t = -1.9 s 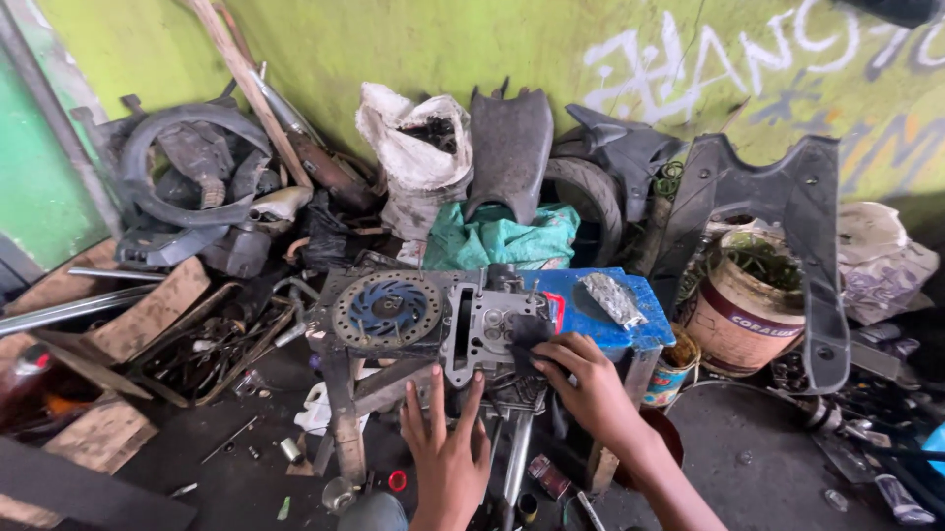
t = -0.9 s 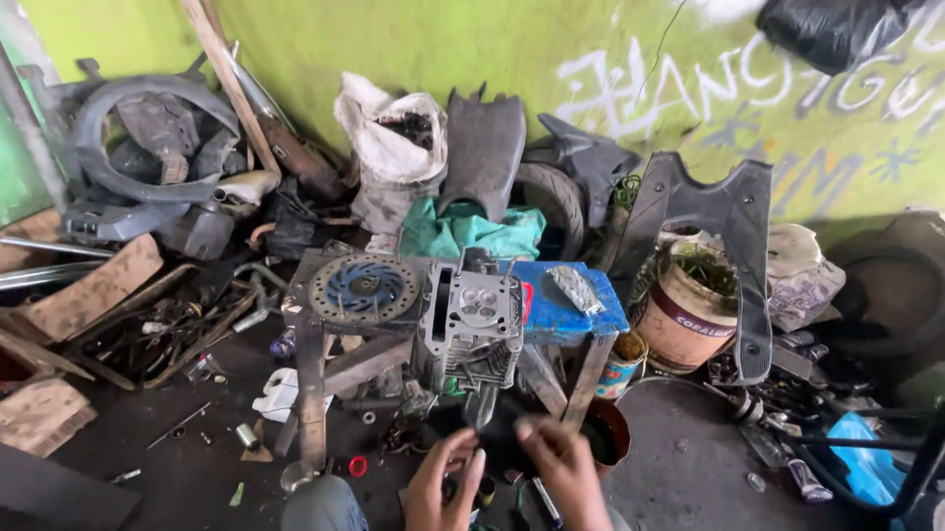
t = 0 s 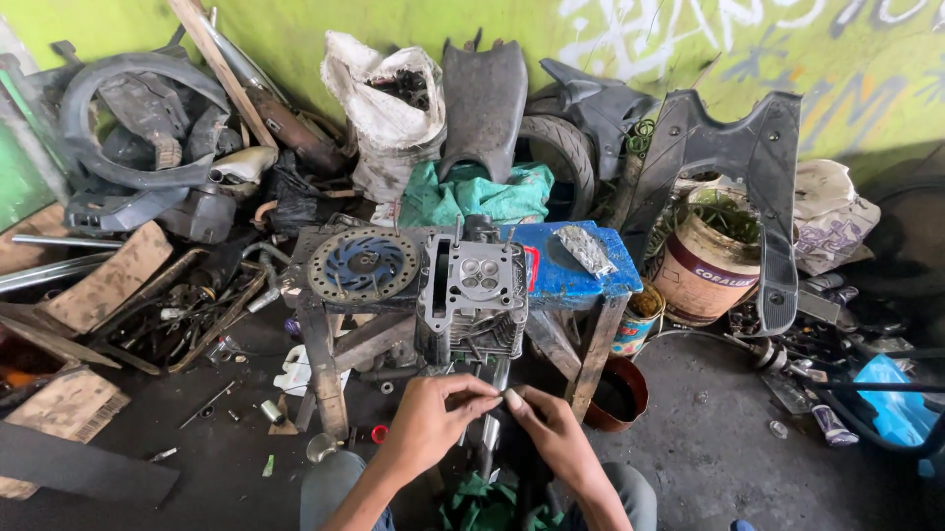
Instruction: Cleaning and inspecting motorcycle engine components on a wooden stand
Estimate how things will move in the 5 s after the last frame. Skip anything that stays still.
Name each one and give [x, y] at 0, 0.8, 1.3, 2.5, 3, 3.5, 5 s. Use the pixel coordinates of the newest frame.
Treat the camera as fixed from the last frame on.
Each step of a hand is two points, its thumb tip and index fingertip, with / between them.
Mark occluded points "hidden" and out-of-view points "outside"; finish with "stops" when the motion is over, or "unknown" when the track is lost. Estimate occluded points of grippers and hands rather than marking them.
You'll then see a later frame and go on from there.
black sandpaper piece: [502, 401] [507, 356] [500, 331] [516, 286] [513, 291] [509, 296] [539, 331]
left hand: [491, 409]/[496, 400] [493, 363]/[497, 364] [490, 337]/[493, 383] [467, 333]/[471, 319] [462, 353]/[465, 339] [445, 372]/[448, 343] [460, 327]/[418, 285]
right hand: [510, 401]/[502, 415] [505, 375]/[506, 347] [518, 366]/[504, 352] [543, 298]/[517, 286] [515, 301]/[516, 293] [510, 299]/[508, 292] [543, 295]/[512, 293]

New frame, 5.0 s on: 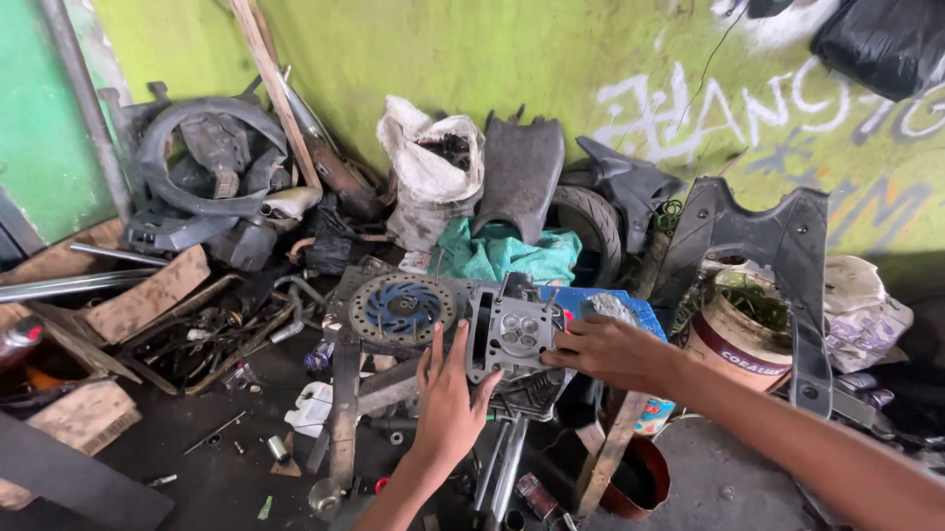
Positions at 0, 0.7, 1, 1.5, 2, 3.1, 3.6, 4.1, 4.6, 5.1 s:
black sandpaper piece: [576, 389] [574, 366] [581, 372] [592, 381] [561, 420] [620, 432] [555, 443] [516, 500] [548, 437] [557, 310]
left hand: [501, 375]/[465, 329] [503, 378]/[469, 326] [502, 374]/[468, 323] [503, 371]/[472, 317] [503, 373]/[477, 320] [502, 374]/[478, 328] [552, 425]/[551, 416] [506, 468]/[508, 468] [498, 427]/[493, 414] [494, 365]/[440, 330]
right hand: [582, 354]/[552, 349] [592, 355]/[551, 352] [559, 370]/[542, 355] [583, 356]/[580, 339] [566, 365]/[552, 362] [612, 387]/[601, 379] [568, 422]/[547, 424] [538, 486]/[523, 490] [612, 436]/[589, 436] [552, 323]/[552, 310]

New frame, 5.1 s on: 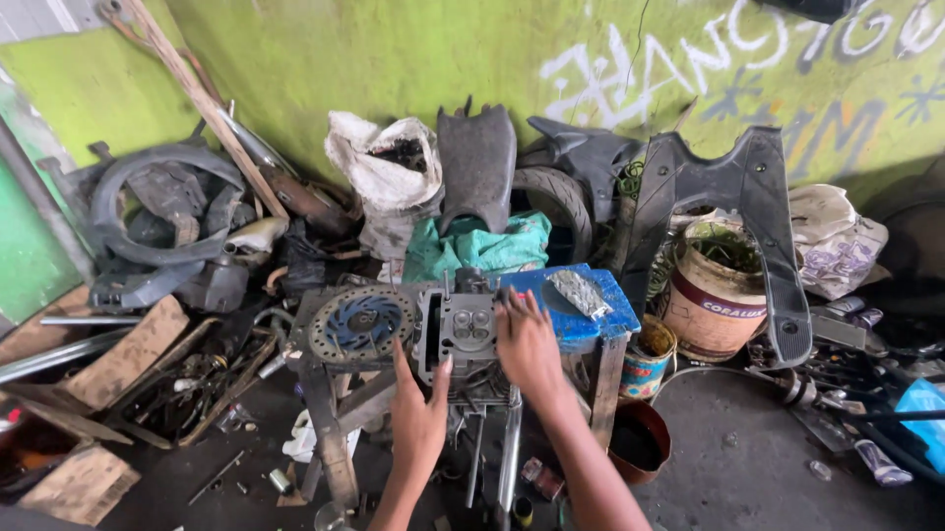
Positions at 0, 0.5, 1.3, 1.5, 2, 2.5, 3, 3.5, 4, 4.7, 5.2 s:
black sandpaper piece: [505, 301] [508, 285] [470, 278] [462, 281] [475, 276] [460, 283] [475, 273] [477, 272] [475, 279] [493, 336] [457, 340]
left hand: [448, 369]/[393, 344] [455, 368]/[395, 339] [454, 371]/[389, 337] [454, 371]/[390, 339] [456, 364]/[397, 337] [486, 366]/[461, 325] [489, 331]/[475, 308] [496, 329]/[476, 304] [507, 346]/[497, 322] [493, 427]/[487, 393] [490, 439]/[479, 394]
right hand: [500, 315]/[502, 302] [510, 289]/[509, 283] [462, 276]/[466, 279] [461, 281]/[458, 278] [463, 273]/[452, 273] [459, 284]/[450, 280] [467, 267]/[465, 269] [469, 267]/[475, 262] [475, 275]/[483, 274] [495, 356]/[491, 343] [481, 353]/[463, 341]

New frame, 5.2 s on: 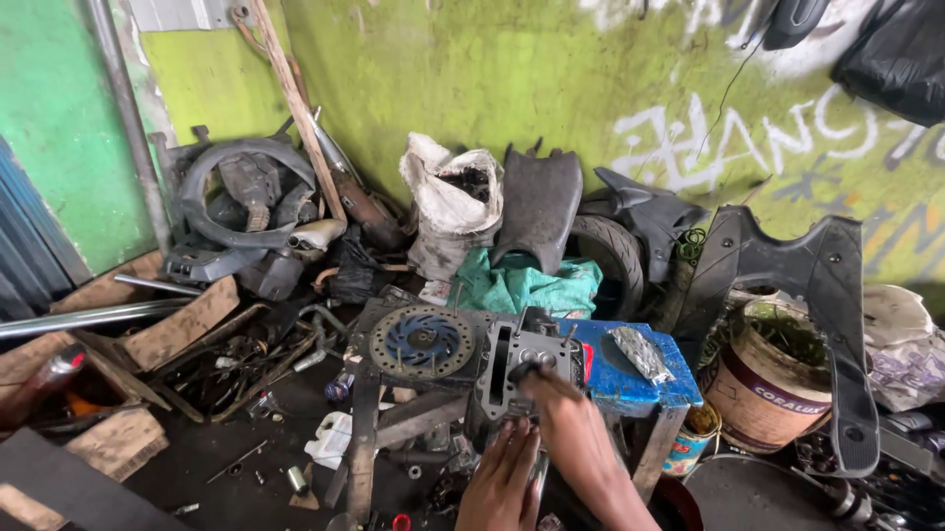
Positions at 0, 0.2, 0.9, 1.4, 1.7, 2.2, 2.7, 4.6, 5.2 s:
black sandpaper piece: [523, 375] [496, 390] [580, 395] [515, 342] [565, 386] [571, 392] [530, 473] [501, 331] [510, 333]
left hand: [538, 484]/[535, 435] [534, 493]/[531, 448] [500, 479]/[473, 430] [504, 439]/[469, 393] [497, 434]/[444, 387] [496, 432]/[443, 380] [476, 491]/[479, 491] [524, 359]/[492, 371] [525, 353]/[501, 390]
right hand: [545, 394]/[528, 377] [516, 403]/[495, 362] [517, 404]/[501, 369] [518, 356]/[521, 332] [500, 382]/[501, 354] [506, 400]/[503, 383] [554, 472]/[569, 476] outside [543, 373]/[543, 351]

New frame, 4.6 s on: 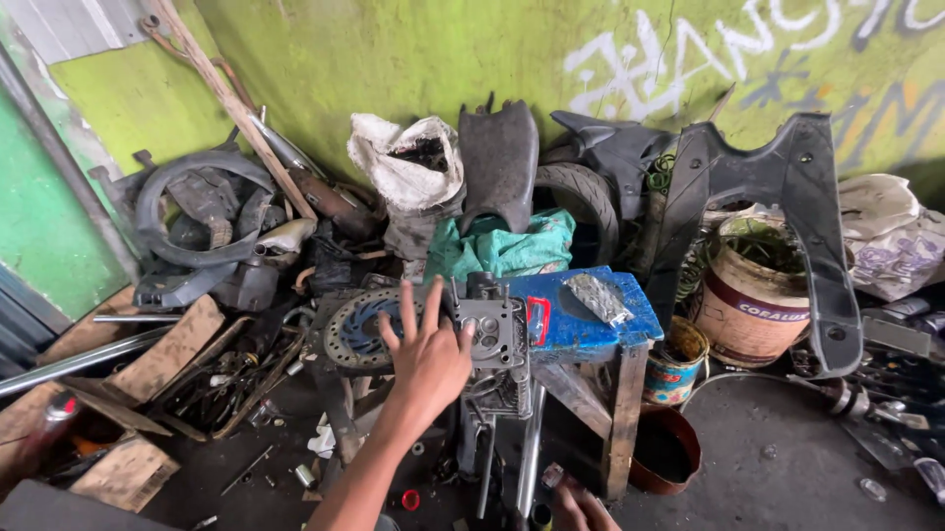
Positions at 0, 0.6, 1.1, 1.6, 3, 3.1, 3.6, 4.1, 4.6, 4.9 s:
black sandpaper piece: [449, 302] [457, 304] [465, 371] [447, 371] [479, 386] [485, 408] [466, 423] [466, 417] [464, 427] [455, 425]
left hand: [473, 327]/[448, 343] [472, 321]/[459, 360] [476, 375]/[460, 391] [474, 388]/[472, 376] [484, 421]/[468, 405] [490, 435]/[469, 430] [487, 445]/[468, 411] [507, 439]/[486, 396] [498, 453]/[476, 424] [488, 441]/[459, 407]
right hand: [553, 487]/[542, 486] [491, 338]/[490, 315] [495, 334]/[489, 312] [494, 338]/[489, 316] [495, 333]/[489, 312] [495, 332]/[489, 311] [496, 333]/[489, 311] [497, 341]/[488, 319] stops

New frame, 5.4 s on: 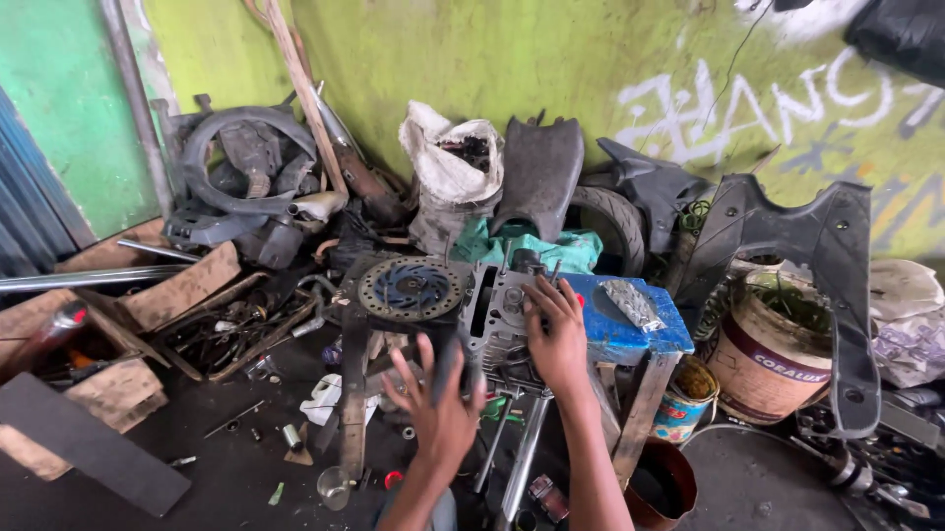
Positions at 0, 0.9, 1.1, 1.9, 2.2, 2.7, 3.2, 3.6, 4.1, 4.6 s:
black sandpaper piece: [455, 366] [467, 396] [467, 400] [469, 395] [476, 397] [480, 364] [479, 378] [490, 369] [511, 352] [502, 347]
left hand: [483, 383]/[461, 344] [497, 430]/[477, 392] [494, 426]/[477, 384] [493, 426]/[477, 386] [495, 427]/[481, 385] [496, 404]/[487, 362] [497, 411]/[492, 378] [505, 402]/[498, 365] [533, 399]/[528, 347] [525, 391]/[517, 346]
right hand: [530, 313]/[526, 291] [527, 337]/[532, 314] [495, 397]/[510, 359] [506, 419]/[512, 386] [508, 434]/[510, 397] [508, 436]/[511, 404] [502, 442]/[505, 406] stops

